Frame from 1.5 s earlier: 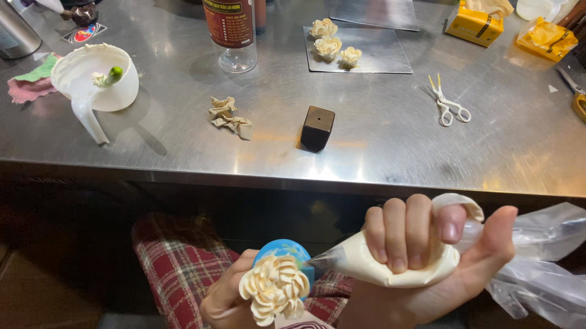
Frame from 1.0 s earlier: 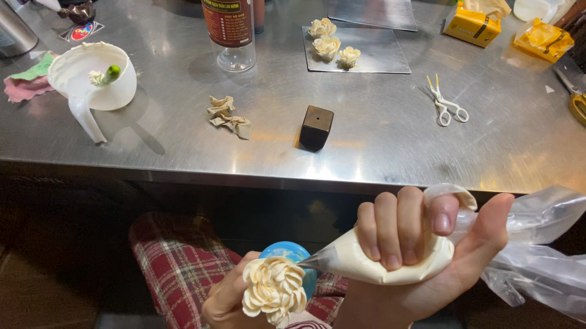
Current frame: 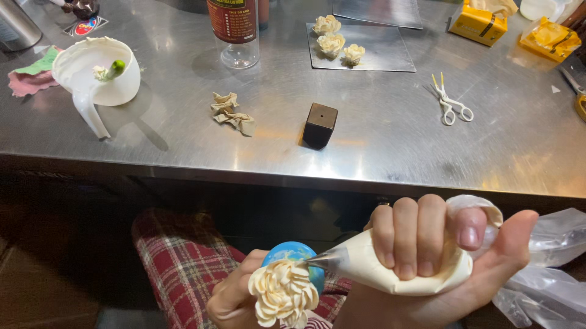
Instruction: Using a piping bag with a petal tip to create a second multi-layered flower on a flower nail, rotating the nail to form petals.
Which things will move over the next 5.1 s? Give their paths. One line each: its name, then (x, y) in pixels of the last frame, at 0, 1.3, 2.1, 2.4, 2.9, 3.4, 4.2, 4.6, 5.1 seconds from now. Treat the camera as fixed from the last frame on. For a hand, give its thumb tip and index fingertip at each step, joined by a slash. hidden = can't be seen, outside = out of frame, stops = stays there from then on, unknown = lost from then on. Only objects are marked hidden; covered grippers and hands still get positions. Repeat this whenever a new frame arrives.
cream piping bag with metal petal tip: (403, 262) (385, 257) (399, 248) (391, 251) (402, 255) (404, 253) (395, 252) (393, 251) (402, 245)
piped cream flower: (283, 292) (282, 291) (284, 282) (280, 283) (287, 286) (290, 288) (289, 289) (288, 288) (284, 270)
left hand: (288, 297)/(284, 289) (288, 292)/(279, 280) (298, 288)/(286, 271) (288, 293)/(290, 275) (299, 295)/(292, 272) (291, 302)/(290, 281) (296, 301)/(289, 289) (295, 295)/(287, 288) (286, 263)/(284, 269)
right hand: (531, 221)/(462, 252) (495, 216)/(436, 244) (509, 202)/(456, 228) (501, 199)/(442, 230) (521, 206)/(458, 236) (521, 209)/(460, 239) (499, 208)/(453, 238) (496, 208)/(446, 235) (514, 217)/(459, 232)

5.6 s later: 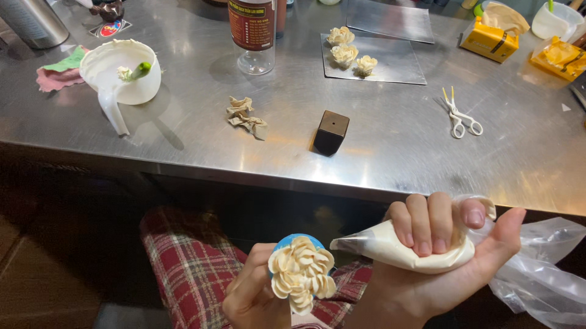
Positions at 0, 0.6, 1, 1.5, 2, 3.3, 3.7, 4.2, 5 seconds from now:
blue flower nail: (299, 256) (288, 235) (290, 238) (293, 190) (333, 116) (334, 99) (339, 71) (340, 63) (347, 66)
cream piping bag with metal petal tip: (414, 247) (417, 222) (428, 220) (543, 181) (560, 130) (555, 114) stops
piped cream flower: (301, 273) (302, 234) (303, 239) (301, 191) (335, 114) (335, 93) (341, 65) (339, 52) (350, 44)
white flower lifter scissors: (457, 116) (457, 116) (457, 116) (457, 116) (457, 116) (456, 113) (491, 61) (420, 25) (403, 26)
left hand: (306, 269)/(297, 272) (299, 243)/(295, 237) (297, 244)/(298, 241) (300, 199)/(296, 199) (333, 125)/(334, 124) (334, 104)/(333, 96) (333, 79)/(336, 69) (335, 73)/(339, 64) (343, 71)/(346, 70)
right hand: (519, 215)/(472, 236) (500, 204)/(463, 205) (509, 206)/(474, 205) (579, 193)/outside (538, 125)/(536, 128) (460, 131)/(472, 115) (498, 92)/(495, 73) (455, 57)/(436, 23) (430, 52)/(412, 29)

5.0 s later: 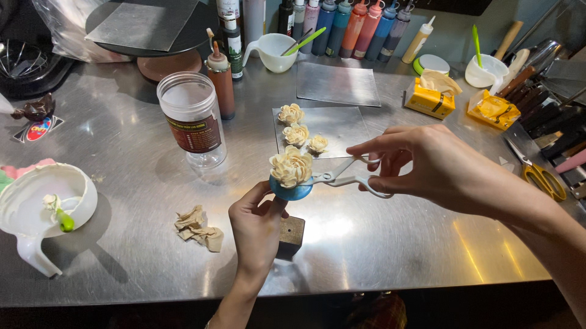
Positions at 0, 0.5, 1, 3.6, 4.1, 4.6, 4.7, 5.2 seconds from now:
blue flower nail: (291, 185) (291, 184) (292, 186) hidden hidden (230, 209) (246, 212) (285, 221)
piped cream flower: (291, 166) (291, 165) (292, 161) (313, 112) stops
white flower lifter scissors: (334, 179) (334, 177) (332, 174) (332, 126) (336, 125) (371, 128) (390, 133) (400, 139)
right hand: (366, 188)/(348, 159) (365, 184)/(346, 153) (366, 182)/(347, 149) (344, 129)/(341, 118) (346, 131)/(342, 114) (384, 134)/(384, 121) (398, 141)/(402, 130) (419, 166)/(421, 151)

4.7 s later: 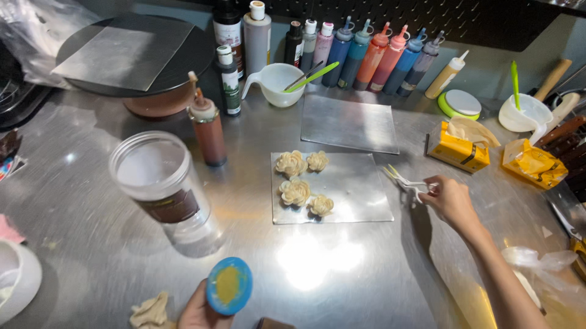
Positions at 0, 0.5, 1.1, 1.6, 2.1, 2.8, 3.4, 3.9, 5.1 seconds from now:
blue flower nail: (229, 285) (269, 326) outside outside outside outside outside outside outside
white flower lifter scissors: (408, 186) (424, 204) stops
left hand: (232, 298)/(215, 274) outside/(268, 321) (263, 327)/(263, 326) outside outside outside outside outside outside
right hand: (419, 197)/(423, 183) (451, 258)/(454, 239) outside outside outside outside outside outside unknown

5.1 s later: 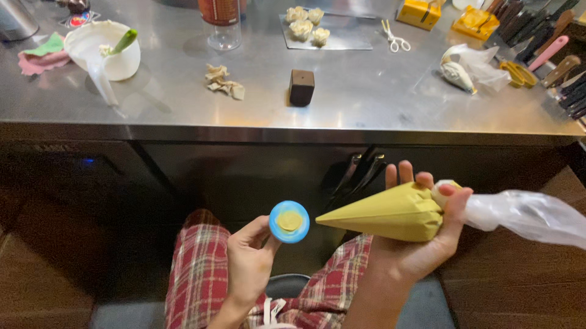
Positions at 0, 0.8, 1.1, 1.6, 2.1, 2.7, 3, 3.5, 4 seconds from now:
blue flower nail: (289, 222) (286, 234) stops
yellow piping bag: (403, 213) (373, 240) (374, 241) (376, 241) (377, 242) (379, 243) (381, 242) stops
left hand: (289, 228)/(290, 224) (286, 241)/(283, 236) stops
right hand: (468, 196)/(443, 195) (435, 220)/(400, 226) (437, 222)/(401, 229) (442, 223)/(404, 232) (446, 225)/(409, 233) (447, 227)/(409, 234) (445, 226)/(411, 237) (452, 228)/(415, 234) (453, 226)/(416, 234)

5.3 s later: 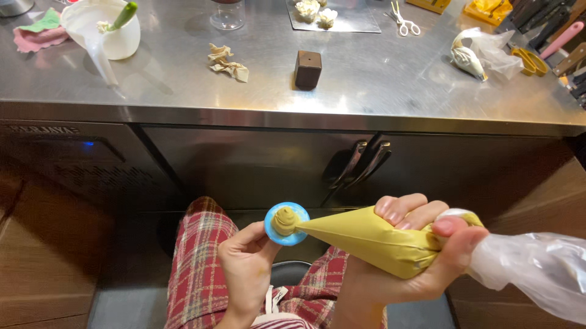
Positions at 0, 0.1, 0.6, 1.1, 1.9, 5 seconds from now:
blue flower nail: (287, 224) (285, 224) (294, 219) (305, 40) stops
cream piping bag with metal petal tip: (472, 57) (472, 57) (472, 57) (472, 57) (472, 57) outside
yellow piping bag: (394, 239) (392, 237) (415, 234) (456, 188) (424, 184) hidden
steel fridge door: (255, 169) (255, 169) (255, 169) (255, 169) (254, 184) hidden
left hand: (289, 232)/(284, 219) (290, 234)/(283, 221) (295, 227)/(287, 214) (303, 48)/(297, 35) (352, 171)/(341, 165) unknown
right hand: (476, 236)/(434, 232) (473, 233)/(431, 230) (486, 212)/(460, 207) (499, 190)/(494, 170) (423, 188)/(419, 183) outside

